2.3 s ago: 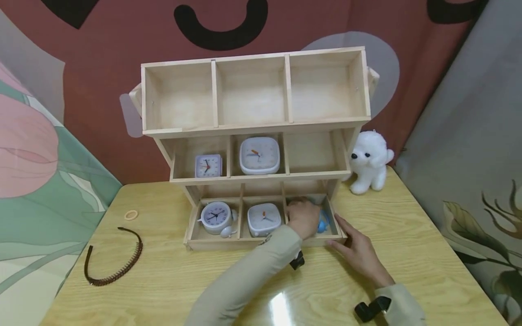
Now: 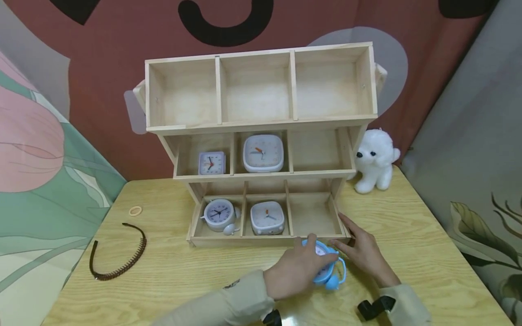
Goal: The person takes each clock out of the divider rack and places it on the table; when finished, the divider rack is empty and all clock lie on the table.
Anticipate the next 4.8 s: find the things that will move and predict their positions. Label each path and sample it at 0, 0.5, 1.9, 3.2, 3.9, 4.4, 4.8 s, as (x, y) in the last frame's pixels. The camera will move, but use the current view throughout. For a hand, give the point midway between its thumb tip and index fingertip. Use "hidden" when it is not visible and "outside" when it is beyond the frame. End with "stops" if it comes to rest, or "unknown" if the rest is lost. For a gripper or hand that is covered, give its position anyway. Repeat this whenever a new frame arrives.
white square alarm clock with feet: (267, 217) (267, 217) (271, 219) (274, 217) (270, 236) (271, 264) (270, 276)
left hand: (328, 269) (329, 277) (279, 218) (285, 218) (285, 243) (285, 273) (284, 284)

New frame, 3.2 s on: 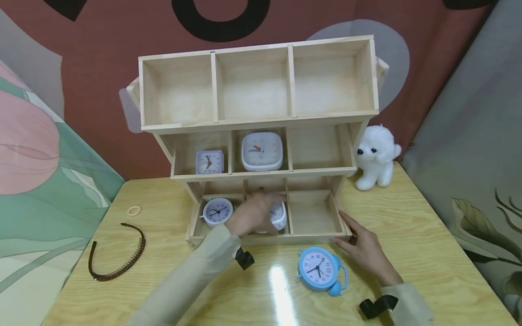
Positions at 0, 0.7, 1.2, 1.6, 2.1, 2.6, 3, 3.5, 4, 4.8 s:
white square alarm clock with feet: (273, 216) (269, 235) (271, 264) (270, 275) (270, 273) (270, 272) stops
left hand: (284, 217) (285, 242) (285, 272) (284, 284) (286, 280) (285, 279) (253, 244) (227, 213) (235, 211) (235, 210)

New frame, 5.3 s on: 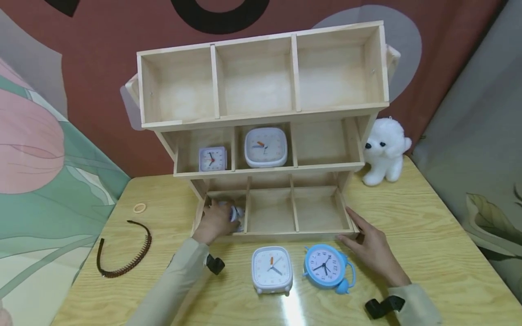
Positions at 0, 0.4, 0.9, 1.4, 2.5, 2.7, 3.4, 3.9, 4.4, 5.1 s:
pale lavender twin-bell alarm clock: (230, 215) (228, 207) (223, 211) (214, 253) (225, 272) (224, 271) (217, 270) stops
white rounded-square clock: (266, 147) (266, 147) (266, 147) (266, 147) (266, 147) (266, 147) (266, 147) (270, 142) (268, 137) (265, 166)
left hand: (239, 213) (235, 203) (233, 208) (226, 252) (237, 273) (237, 273) (235, 206) (282, 141) (276, 140) (278, 164)

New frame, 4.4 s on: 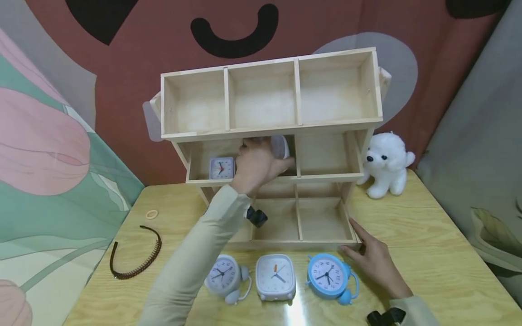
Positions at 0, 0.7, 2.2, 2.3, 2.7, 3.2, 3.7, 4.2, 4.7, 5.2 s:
white rounded-square clock: (274, 149) (270, 175) (179, 286) stops
left hand: (281, 151) (282, 173) (190, 280) (188, 283) (190, 282) (193, 285) (193, 265) (202, 187) (235, 163) (233, 165)

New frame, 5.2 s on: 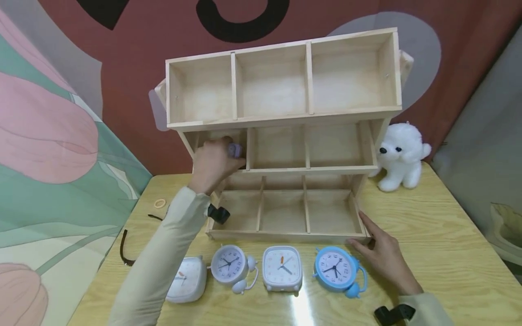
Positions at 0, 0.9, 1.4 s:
small purple square clock: (233, 150) (190, 196) (180, 223)
left hand: (240, 155) (195, 194) (187, 222)

